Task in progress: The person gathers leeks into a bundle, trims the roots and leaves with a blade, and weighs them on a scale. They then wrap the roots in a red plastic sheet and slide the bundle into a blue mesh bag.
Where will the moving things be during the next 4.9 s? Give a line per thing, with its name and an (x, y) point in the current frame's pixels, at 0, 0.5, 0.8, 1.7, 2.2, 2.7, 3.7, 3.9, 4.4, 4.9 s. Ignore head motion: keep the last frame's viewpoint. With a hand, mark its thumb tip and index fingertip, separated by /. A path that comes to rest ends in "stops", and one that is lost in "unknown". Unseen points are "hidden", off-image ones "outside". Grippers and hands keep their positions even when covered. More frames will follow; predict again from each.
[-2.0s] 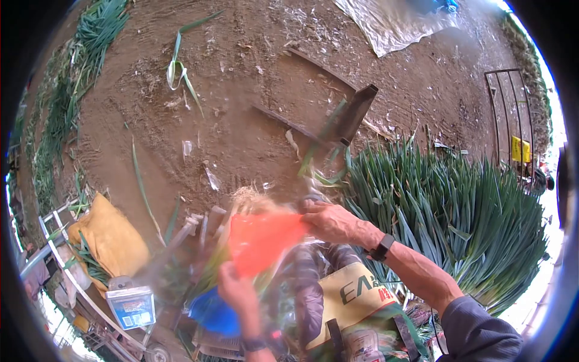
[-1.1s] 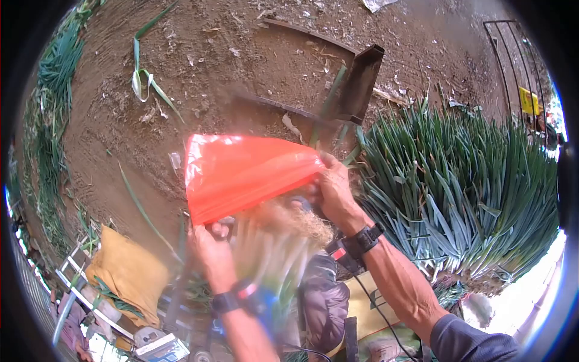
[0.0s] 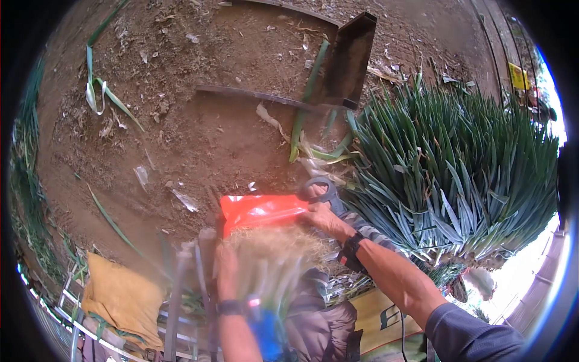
red plastic sheet: (261, 211) (268, 216) (269, 216) (273, 220) (276, 218) (281, 217) (281, 223) (282, 224) (277, 227) (278, 231)
left hand: (231, 245)/(229, 239) (230, 241)/(235, 243) (230, 238)/(237, 240) (232, 236)/(235, 228) (233, 237)/(233, 229) (237, 237)/(236, 227) (234, 248)/(234, 241) (234, 248)/(232, 241) (229, 251)/(228, 245) (230, 258)/(228, 252)
right hand: (302, 219)/(299, 219) (317, 234)/(315, 237) (317, 233)/(315, 228) (320, 253)/(318, 239) (325, 258)/(319, 245) (313, 267)/(320, 259) (324, 277)/(313, 269) (327, 277)/(314, 271) (325, 281)/(309, 269) (331, 277)/(314, 265)

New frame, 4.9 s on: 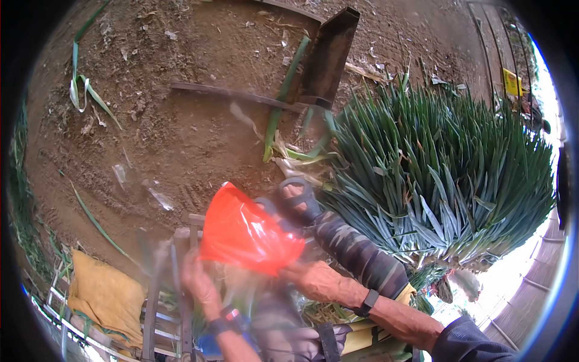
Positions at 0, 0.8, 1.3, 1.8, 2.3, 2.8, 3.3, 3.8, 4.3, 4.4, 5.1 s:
red plastic sheet: (246, 233) (249, 238) (246, 244) (243, 247) (244, 249) (243, 251) (242, 248) (242, 245) (246, 236) (245, 237) (220, 273)
blue mesh bag: (211, 345) (211, 345) (211, 345) (211, 345) (211, 345) (211, 345) (211, 345) (211, 345) (211, 345) (198, 356) outside
left hand: (199, 259)/(197, 254) (216, 276)/(208, 272) (273, 288)/(273, 273) (252, 279)/(252, 274) (225, 281)/(223, 281) (211, 274)/(200, 269) (200, 263)/(195, 253) (200, 260)/(197, 251) (228, 328)/(215, 324) (239, 328)/(227, 325) (281, 351)/(270, 351)
right hand: (299, 283)/(282, 270) (299, 277)/(291, 269) (295, 285)/(286, 276) (292, 289)/(279, 279) (291, 286)/(281, 277) (283, 261)/(278, 255) (275, 264)/(270, 252) (275, 268)/(269, 254) (277, 275)/(272, 264) (276, 280)/(273, 272) (279, 357)/(268, 342)

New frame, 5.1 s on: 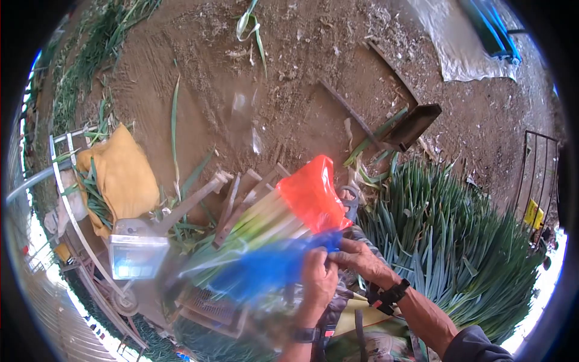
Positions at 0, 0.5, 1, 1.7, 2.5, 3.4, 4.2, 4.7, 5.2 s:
blue mesh bag: (270, 266) (355, 258) (401, 255) (415, 235) (421, 220) (439, 44) (365, 127) (350, 153) (349, 152)
left hand: (331, 259)/(326, 254) (311, 257)/(304, 248) (375, 275)/(369, 264) (369, 256)/(363, 254) (358, 249)/(354, 242) unknown
right hand: (334, 258)/(327, 247) (398, 265)/(393, 260) (414, 264)/(414, 258) (388, 257)/(386, 251) (381, 248)/(383, 234) (544, 129)/(540, 125) (357, 206)/(358, 206) (311, 257)/(311, 256) (335, 226)/(331, 224)

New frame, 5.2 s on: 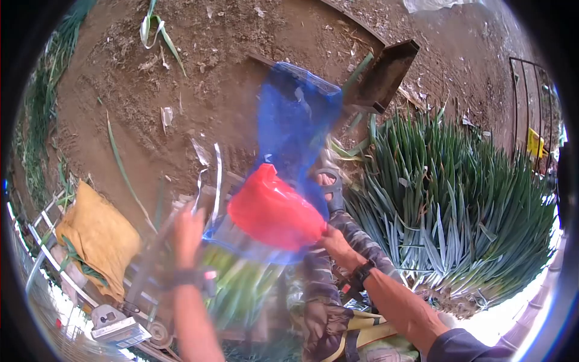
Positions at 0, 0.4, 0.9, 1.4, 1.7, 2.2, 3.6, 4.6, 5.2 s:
red plastic sheet: (274, 212) (274, 212) (274, 212) (274, 212) (274, 212) (274, 212) (287, 215) (281, 247) (348, 274)
blue mesh bag: (285, 158) (285, 180) (280, 191) (272, 218) (276, 216) (269, 232) (252, 246) (247, 272) (264, 290)
bundle of trimmed leeks: (246, 271) (246, 271) (246, 271) (246, 271) (246, 271) (246, 271) (228, 278) (225, 290) (226, 301)
left hand: (200, 214)/(196, 208) (211, 224)/(209, 225) (231, 198)/(229, 197) (201, 235)/(195, 228) (225, 198)/(220, 195) (220, 218)/(220, 218) (284, 259)/(279, 258) (262, 286)/(263, 274) (274, 322)/(280, 302)
right hand: (313, 237)/(309, 233) (288, 274)/(287, 273) (313, 242)/(313, 237) (295, 279)/(294, 278) (307, 244)/(306, 239) (294, 268)/(298, 267) (229, 253)/(218, 231) (228, 275)/(223, 258) (244, 269)/(229, 246)

